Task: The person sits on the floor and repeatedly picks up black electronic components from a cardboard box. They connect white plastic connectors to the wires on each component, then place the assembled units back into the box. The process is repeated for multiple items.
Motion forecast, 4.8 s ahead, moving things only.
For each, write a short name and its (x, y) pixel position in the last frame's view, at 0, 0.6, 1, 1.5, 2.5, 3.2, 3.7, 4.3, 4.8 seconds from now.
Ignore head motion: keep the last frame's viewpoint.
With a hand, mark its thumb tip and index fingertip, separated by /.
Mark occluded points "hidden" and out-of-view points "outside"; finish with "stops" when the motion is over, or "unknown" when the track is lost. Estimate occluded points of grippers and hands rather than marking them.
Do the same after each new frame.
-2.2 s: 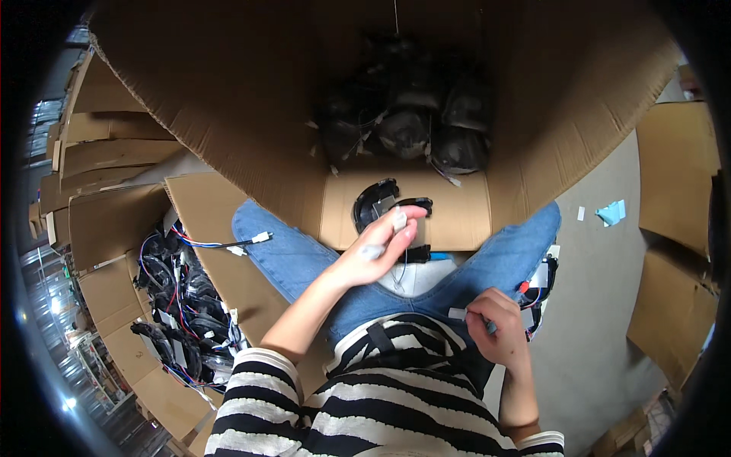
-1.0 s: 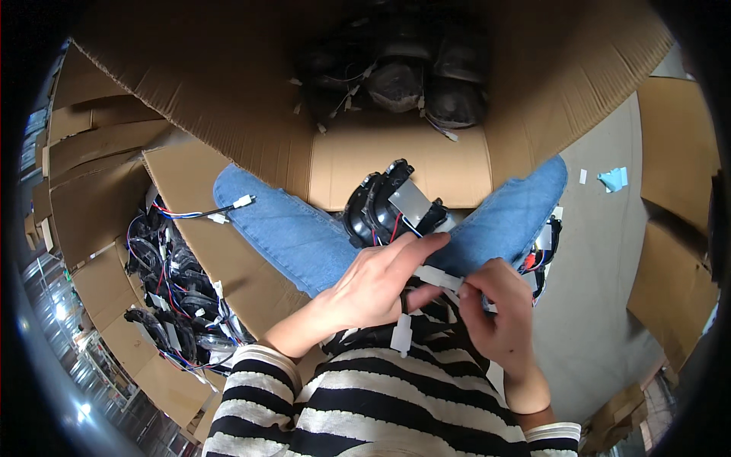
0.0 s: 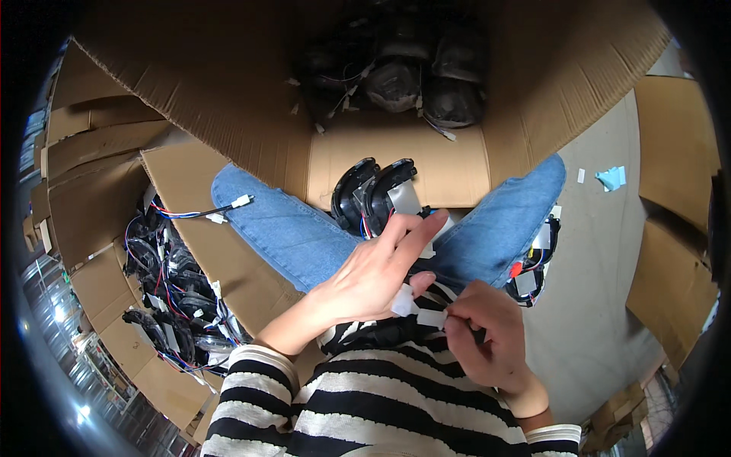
white test connector with lead: (431, 319) (431, 296) (466, 273) (476, 258) (506, 230) (508, 231) (477, 276) (533, 212) (516, 293)
nested pair of black wired lamps: (379, 200) (391, 182) (364, 189) (365, 190) (461, 182) (463, 199) (459, 206) (416, 243) (410, 232)
left hand: (426, 272)/(442, 215) (404, 226)/(416, 183) (440, 228)/(446, 180) (452, 223)/(449, 175) (432, 252)/(428, 231) (513, 270)/(527, 257) (478, 235)/(492, 237) (467, 297)/(481, 276) (429, 301)/(448, 297)
right hand: (447, 324)/(453, 321) (440, 305)/(447, 302) (483, 287)/(484, 287) (490, 272)/(490, 274) (517, 233)/(499, 232) (523, 231)/(511, 245) (498, 274)/(488, 280) (545, 213)/(532, 218) (529, 293)/(525, 291)

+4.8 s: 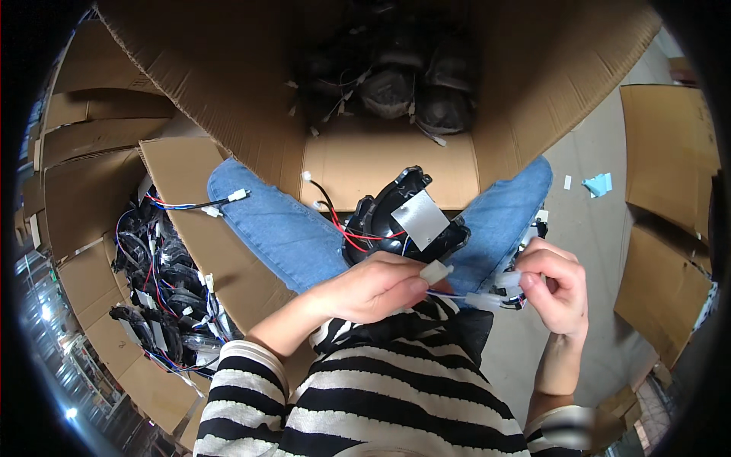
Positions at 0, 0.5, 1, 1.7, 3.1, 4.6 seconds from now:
white test connector with lead: (508, 279) (457, 305) (455, 295) (466, 313) (524, 264) (436, 242)
nested pair of black wired lamps: (404, 223) (403, 229) (403, 234) (392, 216) (222, 253) (185, 329)
left hand: (424, 289)/(441, 286) (417, 314)/(417, 321) (429, 303)/(424, 314) (418, 288)/(426, 283) (87, 396)/(78, 365) (330, 104)/(334, 95)
right hand: (520, 278)/(516, 276) (472, 302)/(473, 297) (468, 296)/(471, 289) (474, 321)/(477, 317) (532, 265)/(526, 273) (449, 247)/(447, 243)

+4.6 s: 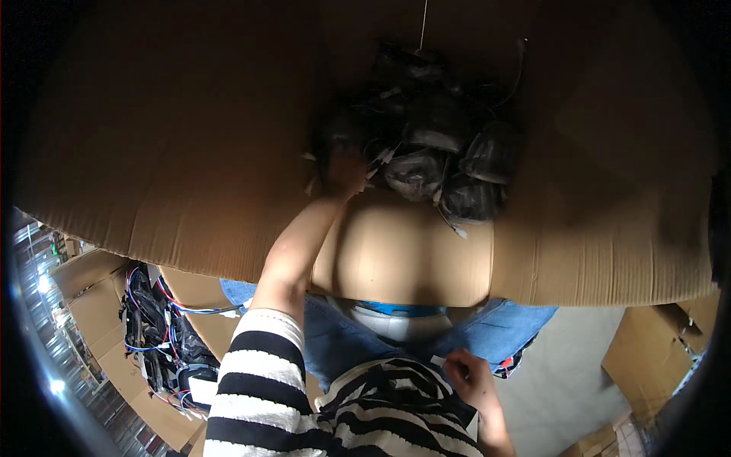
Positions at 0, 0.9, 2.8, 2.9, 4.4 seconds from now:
white test connector with lead: (437, 361) (472, 398) (454, 445) (453, 446) (440, 404)
black wired lamp: (340, 143) (412, 287) (396, 325) (398, 325) (146, 364)
left hand: (351, 170)/(356, 157) (408, 353)/(429, 342) (408, 406)/(409, 405) (409, 406)/(409, 405) (215, 348)/(193, 331)
right hand: (448, 368)/(447, 363) (480, 401)/(482, 399) (466, 443)/(469, 447) (466, 444)/(468, 447) (454, 407)/(456, 408)

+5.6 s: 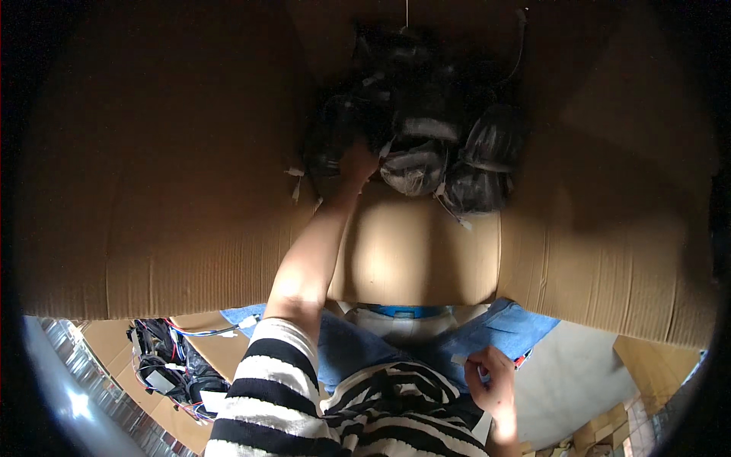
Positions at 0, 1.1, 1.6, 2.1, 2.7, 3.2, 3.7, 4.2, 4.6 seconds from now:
white test connector with lead: (458, 359) (457, 381) (454, 379) (451, 385) (444, 397) (438, 440) outside (441, 439) (436, 439)
black wired lamp: hidden (379, 261) (395, 254) (396, 250) (413, 272) (376, 387) (404, 407) (415, 407) (403, 395)
black wired lamp: hidden (427, 250) (454, 245) stops
left hand: (372, 149)/(364, 142) (391, 223)/(381, 215) (388, 250)/(380, 236) (398, 258)/(393, 244) (408, 276)/(410, 272) (406, 424)/(427, 402) (404, 456)/(400, 450) (424, 437)/(410, 440) (415, 440)/(405, 436)
right hand: (470, 367)/(472, 363) (469, 387)/(471, 387) (466, 385)/(470, 384) (461, 391)/(463, 391) (454, 403)/(457, 402) (450, 440)/(452, 441) outside (454, 440)/(454, 445) (446, 441)/(449, 442)

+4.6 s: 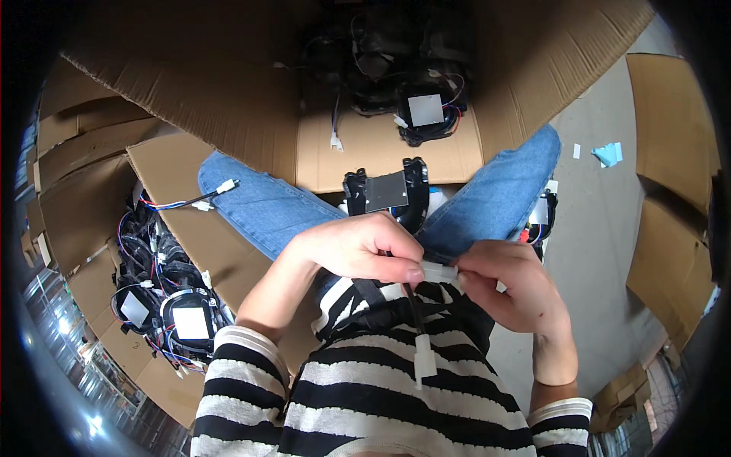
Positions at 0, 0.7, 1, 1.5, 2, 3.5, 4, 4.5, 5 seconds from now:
white test connector with lead: (448, 274) (423, 309) (417, 308) (341, 321) (347, 327) (387, 311) (433, 272) (476, 266) (486, 241)
black wired lamp: (386, 194) (389, 213) (384, 214) (321, 238) (329, 240) (341, 231) (156, 353) (155, 365) (155, 365)
left hand: (418, 278)/(405, 286) (396, 313)/(375, 307) (396, 316)/(369, 307) (322, 324)/(326, 335) (331, 332)/(327, 344) (341, 321)/(347, 316) (127, 407)/(125, 400) (411, 139)/(407, 126) (445, 119)/(445, 110)
right hand: (464, 279)/(468, 274) (441, 312)/(442, 309) (432, 317)/(435, 312) (355, 320)/(357, 319) (362, 328)/(369, 327) (405, 314)/(408, 310) (452, 278)/(455, 276) (489, 272)/(492, 270) (500, 250)/(497, 248)

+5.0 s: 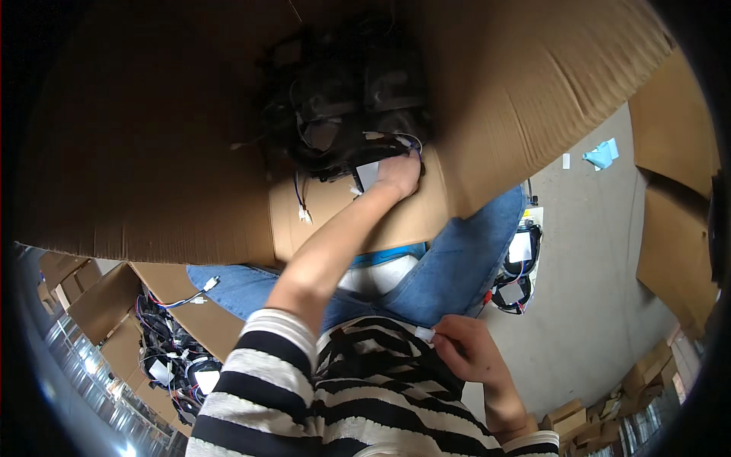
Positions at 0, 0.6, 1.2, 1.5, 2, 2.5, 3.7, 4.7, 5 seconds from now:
white test connector with lead: (424, 334) (378, 360) (364, 371) (371, 366) (365, 367) (354, 393) (370, 401) (365, 403) (358, 382)
black wired lamp: (379, 174) (314, 275) (273, 284) (296, 280) (309, 322) (294, 320) (301, 321) (308, 322) (307, 323)
left hand: (406, 175)/(406, 162) (298, 268)/(290, 248) (277, 266)/(276, 250) (289, 260)/(292, 250) (295, 322)/(308, 299) (327, 407)/(317, 394) (309, 363)/(322, 356) (309, 373)/(307, 377) (310, 372)/(309, 376)
right hand: (437, 341)/(435, 340) (391, 366)/(393, 365) (378, 378)/(378, 375) (386, 373)/(383, 371) (380, 374)/(378, 373) (372, 391)/(364, 391) (386, 404)/(382, 404) (383, 406)/(385, 405) (379, 389)/(380, 390)

